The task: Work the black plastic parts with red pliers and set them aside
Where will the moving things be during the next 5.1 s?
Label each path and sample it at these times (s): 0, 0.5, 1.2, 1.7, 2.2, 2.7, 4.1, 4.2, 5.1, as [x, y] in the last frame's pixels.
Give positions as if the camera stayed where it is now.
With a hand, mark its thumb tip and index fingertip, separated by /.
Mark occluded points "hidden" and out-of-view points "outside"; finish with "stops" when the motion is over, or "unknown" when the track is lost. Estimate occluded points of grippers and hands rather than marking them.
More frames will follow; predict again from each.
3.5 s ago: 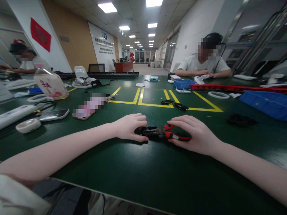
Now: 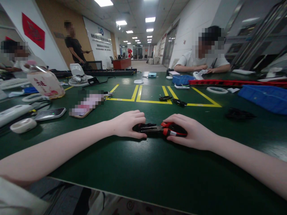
black plastic part: [143, 128] [143, 128] [143, 129] [143, 129] [143, 129] [143, 129] [143, 131] [143, 131] [141, 133]
left hand: [146, 136]/[140, 127] [146, 136]/[140, 128] [146, 137]/[140, 127] [146, 137]/[140, 127] [146, 136]/[141, 127] [146, 136]/[141, 127] [146, 138]/[137, 130] [146, 138]/[136, 130] [143, 144]/[149, 117]
right hand: [168, 137]/[164, 124] [169, 136]/[165, 124] [169, 136]/[164, 123] [169, 136]/[165, 125] [169, 137]/[165, 125] [169, 137]/[164, 125] [170, 134]/[166, 122] [170, 134]/[166, 122] [171, 134]/[168, 121]

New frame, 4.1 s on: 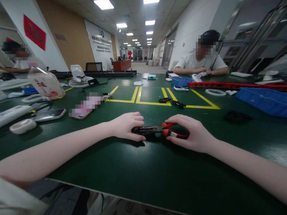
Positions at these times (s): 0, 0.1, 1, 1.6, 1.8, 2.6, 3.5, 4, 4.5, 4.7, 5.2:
black plastic part: [143, 132] [143, 132] [140, 135] [139, 137] [139, 138] [141, 137] [141, 136] stops
left hand: [145, 139]/[136, 131] [145, 139]/[136, 132] [143, 145]/[149, 118] [141, 148]/[150, 129] [141, 148]/[150, 129] [141, 145]/[155, 124] unknown

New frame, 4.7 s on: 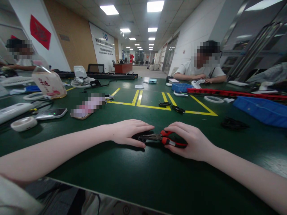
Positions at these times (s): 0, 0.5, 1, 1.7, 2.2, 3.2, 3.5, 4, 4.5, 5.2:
red-handled pliers: [164, 138] [163, 138] [163, 138] [163, 138] [163, 138] [162, 138] [162, 138] [162, 136] [166, 134] [176, 132]
black plastic part: [142, 138] [142, 138] [142, 138] [142, 138] [143, 138] [142, 137] [142, 136] [143, 137] [144, 135] [139, 131]
left hand: [145, 146]/[155, 128] [145, 146]/[156, 128] [144, 146]/[155, 128] [144, 147]/[155, 128] [144, 146]/[155, 128] [145, 146]/[156, 128] [145, 145]/[155, 127] [144, 146]/[156, 128] [144, 145]/[154, 127] [139, 141]/[155, 120]
right hand: [168, 143]/[165, 132] [168, 143]/[165, 133] [168, 143]/[164, 133] [168, 144]/[164, 134] [167, 145]/[162, 133] [167, 145]/[163, 133] [167, 145]/[163, 133] [166, 144]/[161, 129] [171, 138]/[165, 126] [178, 129]/[171, 125]

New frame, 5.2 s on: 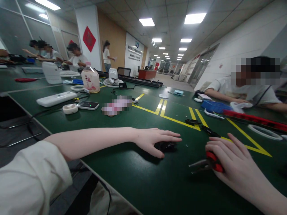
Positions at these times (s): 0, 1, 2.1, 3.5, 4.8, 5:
red-handled pliers: [210, 162] [189, 141] [186, 143] [185, 150] stops
black plastic part: [165, 146] [165, 144] [172, 155] [177, 162] [174, 161] [174, 162]
left hand: [164, 158]/[185, 140] [164, 154]/[179, 136] [173, 163]/[176, 153] [180, 174]/[180, 162] [179, 173]/[164, 158] [179, 173]/[165, 158]
right hand: [213, 159]/[204, 151] [187, 140]/[182, 136] [185, 139]/[182, 138] [182, 143]/[185, 144] [182, 147]/[185, 147] [182, 147]/[183, 146]

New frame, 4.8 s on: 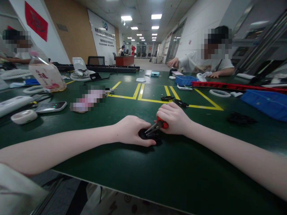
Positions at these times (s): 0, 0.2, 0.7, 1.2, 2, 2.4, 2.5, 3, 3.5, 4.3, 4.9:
red-handled pliers: [159, 125] [159, 124] [159, 125] [159, 125] [158, 121] [159, 118] [159, 119] [162, 121] [162, 126] [163, 128] [162, 122]
black plastic part: [150, 135] [150, 136] [152, 135] [154, 138] [155, 135] [156, 136] [156, 136] [158, 137] [158, 133] [156, 127] [153, 126]
left hand: [155, 143]/[142, 135] [155, 144]/[143, 135] [155, 142]/[148, 134] [155, 142]/[153, 134] [155, 141]/[160, 131] [156, 140]/[162, 132] [156, 139]/[162, 132] [152, 130]/[159, 127] [154, 131]/[162, 127] [153, 129]/[162, 121] [151, 131]/[156, 124]
right hand: [156, 121]/[159, 120] [157, 121]/[158, 120] [157, 122]/[157, 120] [157, 125]/[158, 121] [159, 124]/[156, 117] [158, 120]/[157, 117] [158, 120]/[157, 117] [160, 121]/[159, 119] [160, 124]/[157, 120] [161, 126]/[160, 120] [162, 121]/[160, 115]

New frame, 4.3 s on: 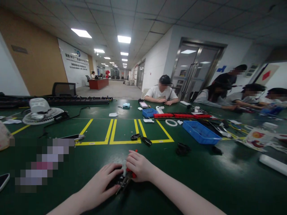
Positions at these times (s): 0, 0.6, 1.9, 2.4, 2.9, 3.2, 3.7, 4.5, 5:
black plastic part: [122, 180] [120, 179] [117, 184] [115, 184] [109, 183] [110, 182] [109, 186] stops
left hand: [119, 184]/[126, 171] [117, 186]/[122, 175] [118, 192]/[110, 184] [119, 193]/[109, 185] [113, 193]/[109, 174] [112, 201]/[119, 170] [112, 207]/[120, 174] [111, 204]/[118, 170] [111, 200]/[117, 169]

